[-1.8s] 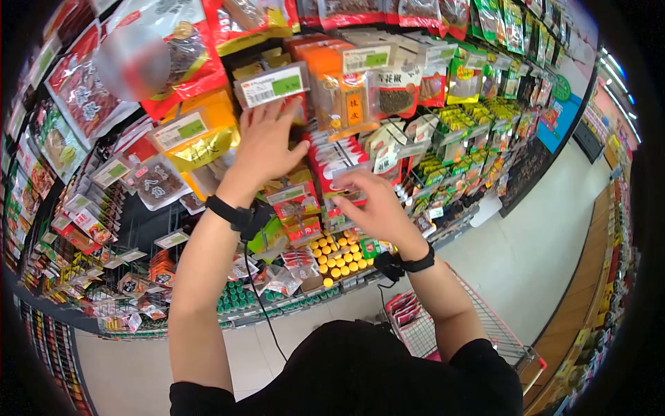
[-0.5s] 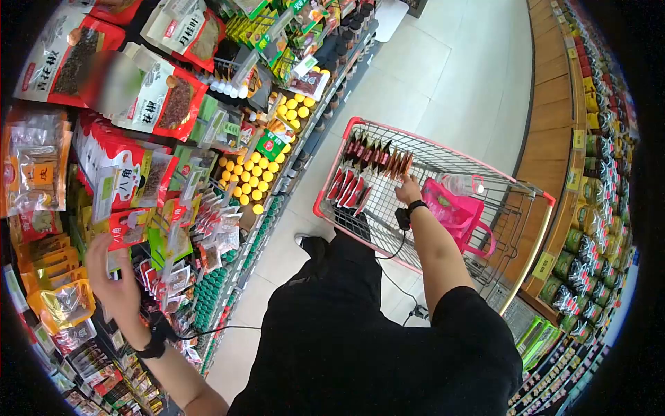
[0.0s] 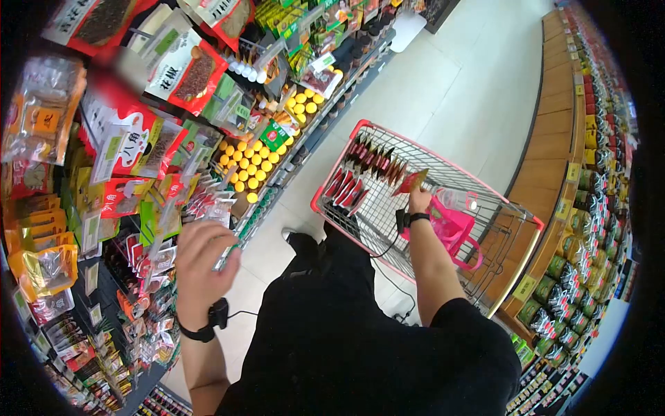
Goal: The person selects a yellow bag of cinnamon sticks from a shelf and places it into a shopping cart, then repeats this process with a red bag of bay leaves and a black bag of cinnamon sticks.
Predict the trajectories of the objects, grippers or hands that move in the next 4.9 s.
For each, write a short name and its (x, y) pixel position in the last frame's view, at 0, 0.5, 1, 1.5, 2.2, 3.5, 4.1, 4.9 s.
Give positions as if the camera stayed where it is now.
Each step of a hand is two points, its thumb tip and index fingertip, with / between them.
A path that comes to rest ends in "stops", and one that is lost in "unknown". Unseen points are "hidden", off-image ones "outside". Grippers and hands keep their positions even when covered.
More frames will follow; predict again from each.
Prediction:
red bag of bay leaves: (410, 182) (300, 169) (169, 267) (142, 281) (102, 278) (25, 230) (28, 222) (28, 177)
left hand: (235, 249)/(231, 242) (246, 262)/(231, 244) (194, 280)/(176, 262) (149, 311)/(141, 297) (106, 319)/(96, 299) unknown
right hand: (414, 184)/(413, 187) (323, 181)/(331, 158) (184, 302)/(173, 289) (158, 304)/(151, 289) (107, 289)/(103, 280) (27, 225)/(26, 212) (54, 227)/(40, 193) (405, 121)/(398, 125)

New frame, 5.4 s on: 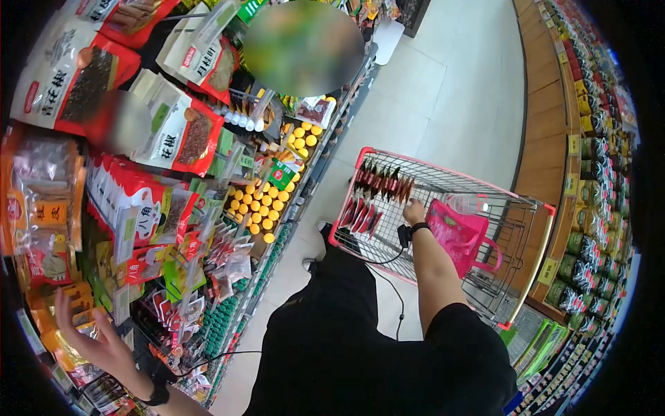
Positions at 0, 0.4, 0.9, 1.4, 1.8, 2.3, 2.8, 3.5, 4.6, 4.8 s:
red bag of bay leaves: (408, 190) (411, 191) (366, 188) (252, 360) (250, 366) (242, 366) (184, 330) (85, 282) (61, 264) (60, 259)
left hand: (89, 308)/(63, 293) (169, 307)/(151, 294) (236, 325)/(226, 320) (278, 356)/(261, 342) (266, 381)/(251, 369) (248, 369)/(237, 363) (203, 374)/(188, 364) unknown
right hand: (405, 205)/(409, 199) (403, 197)/(409, 200) (382, 196)/(379, 194) (270, 411)/(243, 401) (264, 391)/(243, 370) (257, 390)/(241, 380) (200, 361)/(189, 348) (103, 326)/(90, 306) (66, 318)/(40, 300) (64, 309)/(36, 292)

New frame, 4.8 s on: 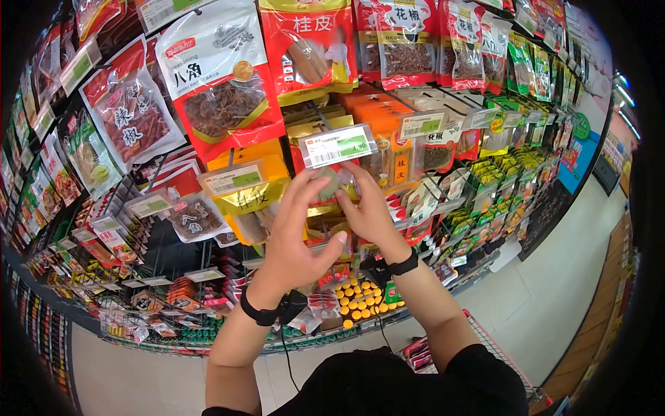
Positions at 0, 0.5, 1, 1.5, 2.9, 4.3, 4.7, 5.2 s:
red bag of bay leaves: (327, 175) (323, 161) (323, 161) (323, 161) (323, 161) (323, 161) (323, 161) hidden
red bag of bay leaves: hidden hidden hidden hidden (460, 361) (380, 294) (370, 226) (338, 187)
left hand: (338, 233)/(326, 181) (362, 292)/(362, 254) (366, 343)/(369, 333) (388, 385)/(390, 381) (440, 364)/(441, 359) (369, 299)/(369, 290) (339, 230)/(319, 197) (328, 201)/(320, 158)
right hand: (341, 194)/(347, 160) (335, 210)/(343, 171) (389, 305)/(390, 301) (436, 387)/(439, 386) (454, 364)/(455, 364) (387, 314)/(390, 306) (375, 252)/(376, 249) (354, 207)/(352, 200)

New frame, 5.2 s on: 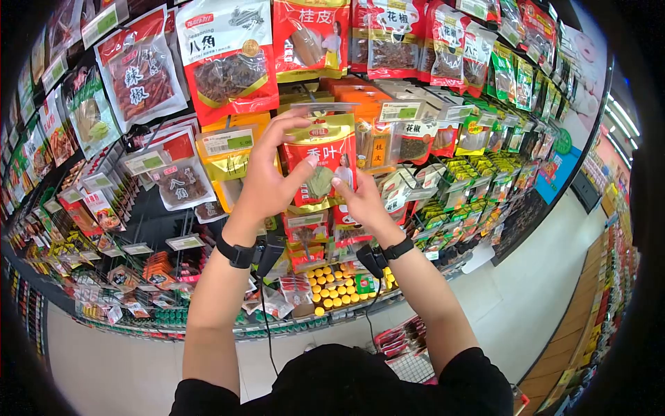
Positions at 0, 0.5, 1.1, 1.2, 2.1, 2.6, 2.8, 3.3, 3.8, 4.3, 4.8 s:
red bag of bay leaves: (320, 161) (320, 156) (316, 146) stops
red bag of bay leaves: hidden hidden hidden hidden (434, 344) (432, 349) (441, 340) (418, 301) (360, 276) (353, 268) (349, 208)
left hand: (313, 161)/(309, 124) (321, 170)/(321, 133) (327, 163)/(322, 129) (327, 162)/(325, 127) (411, 327)/(417, 321) (406, 331)/(410, 324) (407, 331)/(411, 324) (405, 322)/(413, 291) (363, 294)/(362, 275) (357, 283)/(356, 266) (319, 188)/(305, 164)
right hand: (333, 181)/(332, 175) (329, 175)/(333, 163) (374, 261)/(373, 257) (396, 272)/(395, 270) (416, 351)/(425, 345) (433, 349)/(430, 352) (440, 345)/(437, 347) (420, 314)/(422, 305) (386, 288)/(389, 272) (363, 288)/(362, 281) (360, 231)/(358, 224)

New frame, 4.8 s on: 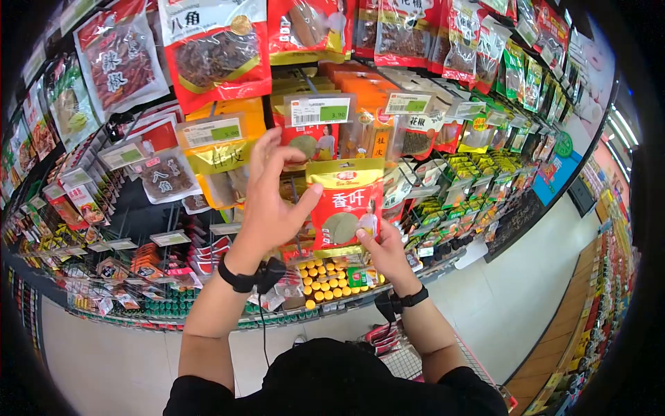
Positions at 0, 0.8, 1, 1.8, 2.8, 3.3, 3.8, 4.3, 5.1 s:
red bag of bay leaves: (346, 206) (318, 151) (316, 150) (310, 142) stops
clear price tag holder: (319, 109) (324, 88) (324, 87) (321, 109) stops
left hand: (315, 187)/(299, 159) (295, 162)/(303, 114) (298, 160)/(307, 114) (356, 273)/(369, 233) (349, 267)/(385, 279) (344, 331)/(345, 332) (376, 354)/(375, 349) (370, 347)/(367, 341) (375, 344)/(372, 340)
right hand: (357, 232)/(355, 224) (331, 180)/(329, 169) (330, 179)/(327, 167) (332, 202)/(349, 166) (374, 348)/(379, 342) (390, 364)/(390, 363) (402, 344)/(411, 336) (407, 340)/(420, 331) (427, 336)/(423, 339)

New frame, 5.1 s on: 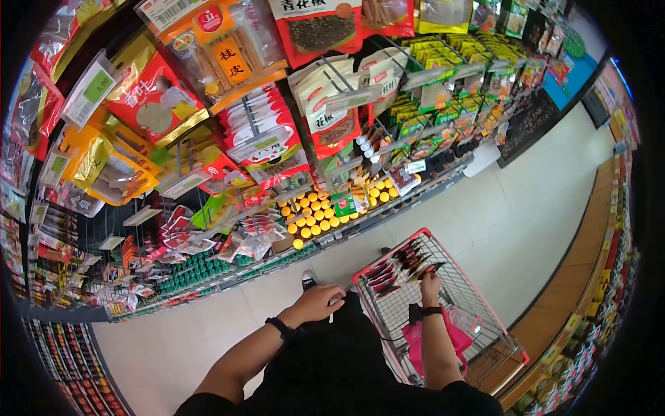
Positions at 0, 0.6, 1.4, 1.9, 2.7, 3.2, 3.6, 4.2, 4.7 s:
black bag of cinnamon sticks: (429, 270) (349, 281) (267, 298) (230, 279) (215, 280) (181, 286) (139, 290) (60, 255) (54, 256)
left hand: (343, 303)/(342, 296) (355, 296)/(359, 273) (284, 313)/(280, 295) (248, 299)/(245, 281) (225, 296)/(232, 280) (196, 301)/(199, 285) (123, 294)/(109, 277) (32, 287)/(27, 262) (30, 281)/(22, 255)
right hand: (427, 272)/(425, 275) (350, 311)/(339, 294) (291, 304)/(291, 285) (250, 306)/(263, 277) (235, 303)/(242, 284) (201, 305)/(203, 289) (163, 303)/(161, 290) (74, 254)/(71, 235) (69, 256)/(64, 238)

